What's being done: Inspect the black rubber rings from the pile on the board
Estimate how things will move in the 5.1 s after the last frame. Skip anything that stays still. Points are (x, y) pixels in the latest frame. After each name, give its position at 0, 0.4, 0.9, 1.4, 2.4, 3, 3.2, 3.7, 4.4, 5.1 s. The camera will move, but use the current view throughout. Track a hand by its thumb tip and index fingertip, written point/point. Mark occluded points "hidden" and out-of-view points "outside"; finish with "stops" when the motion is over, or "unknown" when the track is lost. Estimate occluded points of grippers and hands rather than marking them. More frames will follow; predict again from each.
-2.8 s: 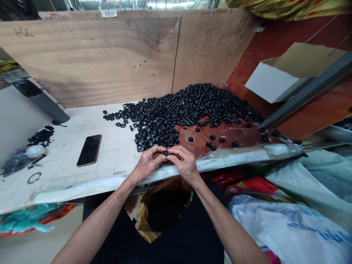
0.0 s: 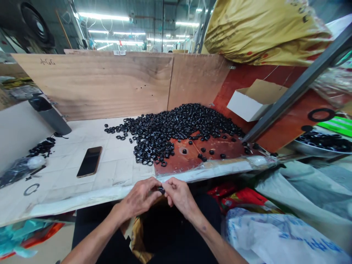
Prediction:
left hand: (160, 191)/(163, 188) (166, 166)/(166, 164) (163, 164)/(162, 160) (163, 163)/(163, 158) (165, 162)/(166, 158) stops
right hand: (165, 179)/(166, 187) (168, 157)/(165, 154) (169, 160)/(165, 158) (168, 160)/(168, 156) (168, 160)/(167, 158) (169, 160)/(167, 160) (169, 159)/(168, 156) (168, 159)/(168, 162) stops

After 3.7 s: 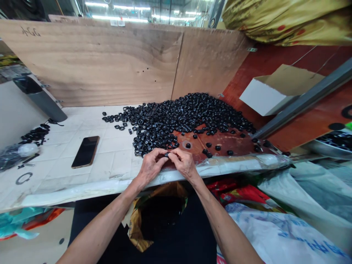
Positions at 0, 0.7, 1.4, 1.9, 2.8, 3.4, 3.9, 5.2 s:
black rubber ring: (166, 155) (165, 155) (166, 155) (168, 163) (156, 202) (156, 208) (157, 212) hidden
left hand: (167, 158)/(167, 154) (167, 158)/(168, 154) (166, 158)/(168, 153) (166, 167)/(167, 163) (156, 206)/(158, 200) (155, 212)/(156, 204) (156, 216)/(159, 210) (154, 160)/(154, 156)
right hand: (170, 154)/(169, 157) (169, 154)/(167, 155) (170, 153)/(168, 155) (169, 163)/(170, 169) (161, 202)/(159, 206) (159, 212)/(156, 210) (159, 214)/(160, 215) (158, 159)/(157, 156)

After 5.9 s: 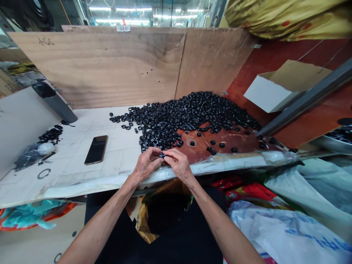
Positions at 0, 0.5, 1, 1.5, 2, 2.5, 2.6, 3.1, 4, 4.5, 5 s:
black rubber ring: (162, 155) (162, 155) (164, 155) (163, 155) (162, 166) (164, 180) hidden hidden hidden hidden hidden
left hand: (163, 160)/(161, 154) (163, 160)/(163, 155) (163, 159)/(163, 157) (163, 157)/(162, 155) (161, 172)/(163, 170) (165, 184)/(165, 180) (163, 188)/(166, 185) (165, 155)/(165, 154) (168, 157)/(167, 151) (169, 155)/(170, 152) (170, 155)/(171, 153)
right hand: (166, 157)/(162, 154) (165, 155)/(164, 156) (167, 155)/(165, 160) (165, 158)/(165, 159) (164, 168)/(164, 170) (167, 181)/(166, 183) (166, 183)/(166, 187) (178, 147)/(178, 143) (171, 153)/(172, 154) stops

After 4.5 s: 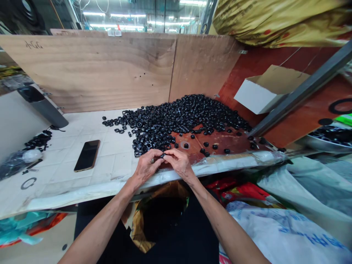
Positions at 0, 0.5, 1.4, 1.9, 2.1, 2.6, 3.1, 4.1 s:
black rubber ring: (162, 155) (163, 156) (163, 154) (163, 169) (161, 171) hidden hidden hidden
left hand: (162, 159)/(163, 156) (163, 159)/(164, 157) (162, 157)/(162, 156) (163, 172)/(164, 170) (161, 175)/(161, 174) (148, 163)/(148, 160) (150, 162)/(150, 160) (153, 164)/(153, 158)
right hand: (165, 156)/(164, 155) (166, 157)/(163, 157) (166, 156)/(166, 159) (165, 167)/(165, 170) (163, 173)/(163, 173) (172, 154)/(170, 150) (174, 150)/(172, 146) (156, 161)/(154, 159)

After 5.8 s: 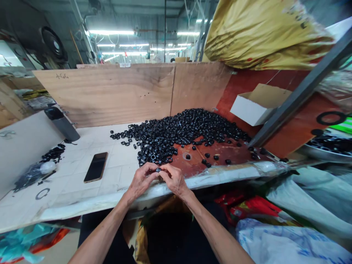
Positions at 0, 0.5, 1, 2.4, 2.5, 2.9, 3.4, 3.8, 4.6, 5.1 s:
black rubber ring: (158, 170) (160, 185) (160, 192) (159, 202) (159, 203) hidden hidden hidden hidden hidden
left hand: (159, 174)/(158, 172) (160, 188)/(158, 185) (158, 197)/(160, 193) (157, 206)/(158, 203) (157, 208)/(158, 205) (168, 176)/(170, 171) (165, 166)/(165, 164) (168, 165)/(168, 165) (170, 166)/(169, 163) (170, 168)/(170, 166)
right hand: (161, 171)/(160, 174) (163, 187)/(160, 186) (163, 191)/(164, 196) (161, 204)/(162, 208) (161, 207)/(162, 212) (185, 163)/(185, 156) (174, 163)/(171, 159) (174, 166)/(169, 162) (175, 165)/(172, 160) (173, 164)/(171, 166)

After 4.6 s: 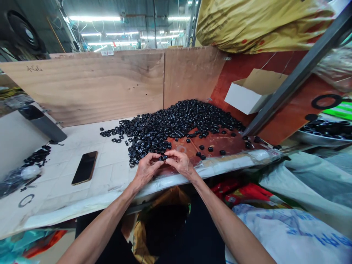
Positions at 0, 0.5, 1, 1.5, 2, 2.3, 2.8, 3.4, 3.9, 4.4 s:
black rubber ring: (164, 158) (162, 161) (162, 161) (162, 161) (160, 188) hidden hidden hidden hidden hidden
left hand: (162, 162)/(161, 158) (162, 164)/(162, 161) (163, 164)/(163, 161) (163, 165)/(163, 163) (158, 194)/(160, 191) (157, 182)/(155, 180) (158, 168)/(157, 166) (154, 170)/(155, 166) stops
right hand: (167, 160)/(164, 155) (165, 160)/(164, 162) (166, 160)/(167, 167) (166, 163)/(164, 163) (163, 191)/(163, 193) (170, 166)/(169, 164) (165, 157)/(160, 144) (165, 164)/(162, 160) (162, 168)/(161, 166) (160, 168)/(156, 163)

